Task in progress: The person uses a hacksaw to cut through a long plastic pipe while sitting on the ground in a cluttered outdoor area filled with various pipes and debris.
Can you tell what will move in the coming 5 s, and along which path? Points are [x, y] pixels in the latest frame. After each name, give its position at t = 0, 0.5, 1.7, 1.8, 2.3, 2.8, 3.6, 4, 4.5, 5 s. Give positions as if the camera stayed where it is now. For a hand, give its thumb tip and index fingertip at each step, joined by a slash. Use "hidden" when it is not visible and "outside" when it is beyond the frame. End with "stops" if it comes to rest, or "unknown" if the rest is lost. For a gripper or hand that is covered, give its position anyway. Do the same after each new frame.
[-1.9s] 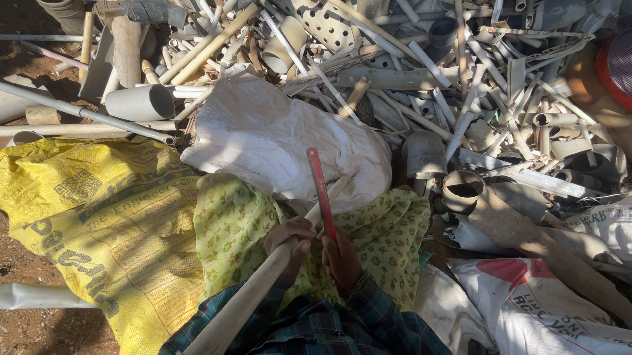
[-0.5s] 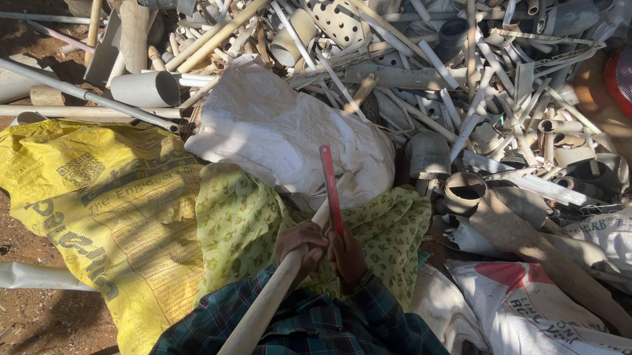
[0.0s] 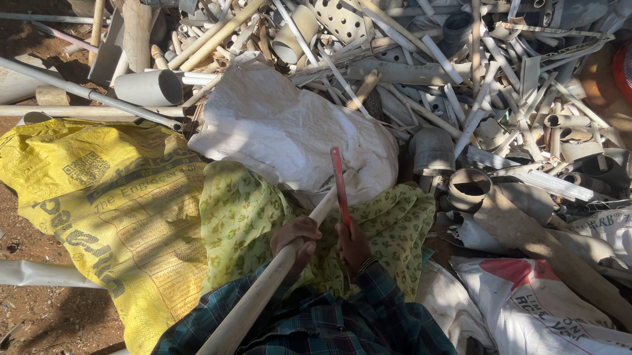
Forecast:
long off-white plastic pipe: [275, 271] [265, 259] [259, 246] [257, 245] [262, 255] [270, 269] [261, 254] [247, 239] [247, 236] [250, 234]
red hacksaw blade: [341, 189] [341, 189] [328, 188] [335, 188] [315, 191] [324, 198] [314, 192] [314, 194] [314, 196] [307, 194]
left hand: [314, 245]/[316, 236] [299, 233]/[301, 229] [278, 218]/[282, 217] [278, 219]/[282, 216] [296, 212]/[294, 209] [309, 226]/[310, 222] [305, 216]/[303, 213] [286, 209]/[288, 207] stops
right hand: [337, 228]/[333, 227] [334, 230]/[333, 230] [326, 229]/[326, 225] [327, 229]/[327, 225] [324, 225]/[327, 223] [335, 227]/[340, 224] [328, 227]/[332, 224] [322, 230]/[329, 230] [326, 232]/[331, 229] [317, 228]/[324, 225]

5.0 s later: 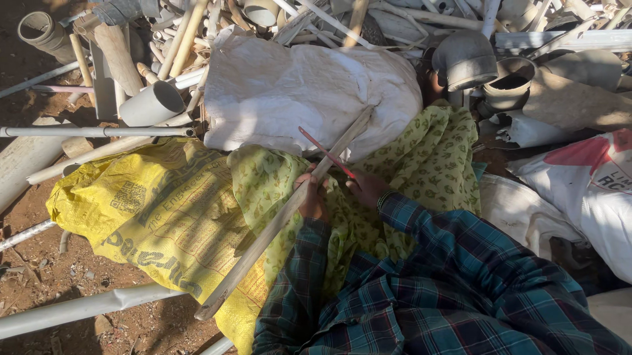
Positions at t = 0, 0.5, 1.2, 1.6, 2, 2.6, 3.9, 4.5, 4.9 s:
red hacksaw blade: [328, 153] [328, 156] [329, 166] [326, 163] [358, 136] [347, 137] [365, 126] [329, 152] [345, 144]
right hand: [350, 182]/[355, 176] [356, 186]/[360, 181] [351, 184]/[358, 179] [356, 190]/[360, 184] [367, 166]/[372, 164] [362, 173]/[367, 169] [375, 162]/[379, 157] [363, 176]/[366, 173] [367, 172]/[369, 168]

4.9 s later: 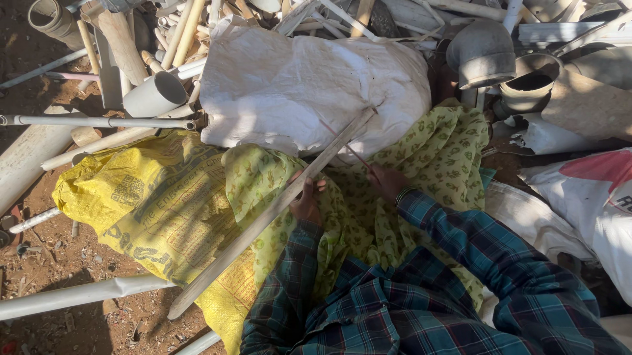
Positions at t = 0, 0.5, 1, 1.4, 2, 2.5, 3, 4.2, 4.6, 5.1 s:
red hacksaw blade: [346, 145] [331, 174] [348, 151] [355, 140] [343, 146] [333, 173] [350, 141] [340, 150] [340, 160] [375, 126]
right hand: [367, 176]/[370, 171] [361, 189]/[363, 179] [376, 174]/[380, 169] [375, 167]/[381, 164] [373, 170]/[376, 167] [367, 178]/[371, 175] [371, 173]/[376, 171] [366, 177]/[370, 172] [368, 182]/[371, 178] [378, 170]/[383, 170]

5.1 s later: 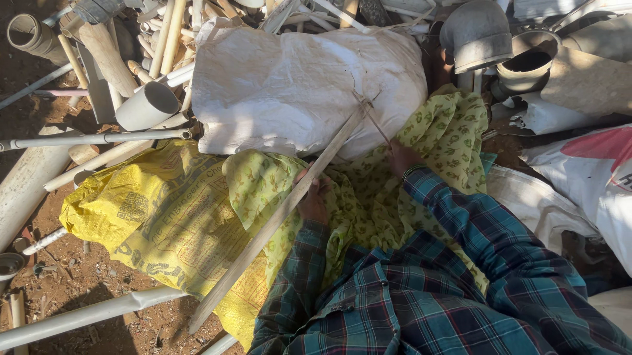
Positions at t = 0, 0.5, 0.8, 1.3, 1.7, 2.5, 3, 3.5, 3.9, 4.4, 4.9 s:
red hacksaw blade: [373, 120] [347, 160] [373, 123] [341, 161] [337, 161] [341, 148] [336, 168] [349, 144] [348, 152] [376, 128] [383, 122]
right hand: [380, 165]/[384, 164] [374, 174]/[378, 166] [377, 172]/[381, 165] [370, 179]/[373, 169] [369, 180]/[372, 174] [368, 178]/[373, 173] [372, 179]/[376, 172] [374, 174]/[378, 170] [377, 174]/[381, 170] [384, 169]/[389, 164] [387, 166]/[393, 163]

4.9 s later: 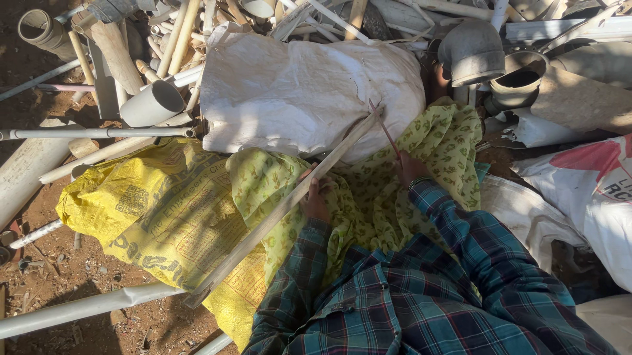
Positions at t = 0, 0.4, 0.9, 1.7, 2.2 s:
red hacksaw blade: [383, 128] [378, 132] [382, 133] [378, 131] [363, 141]

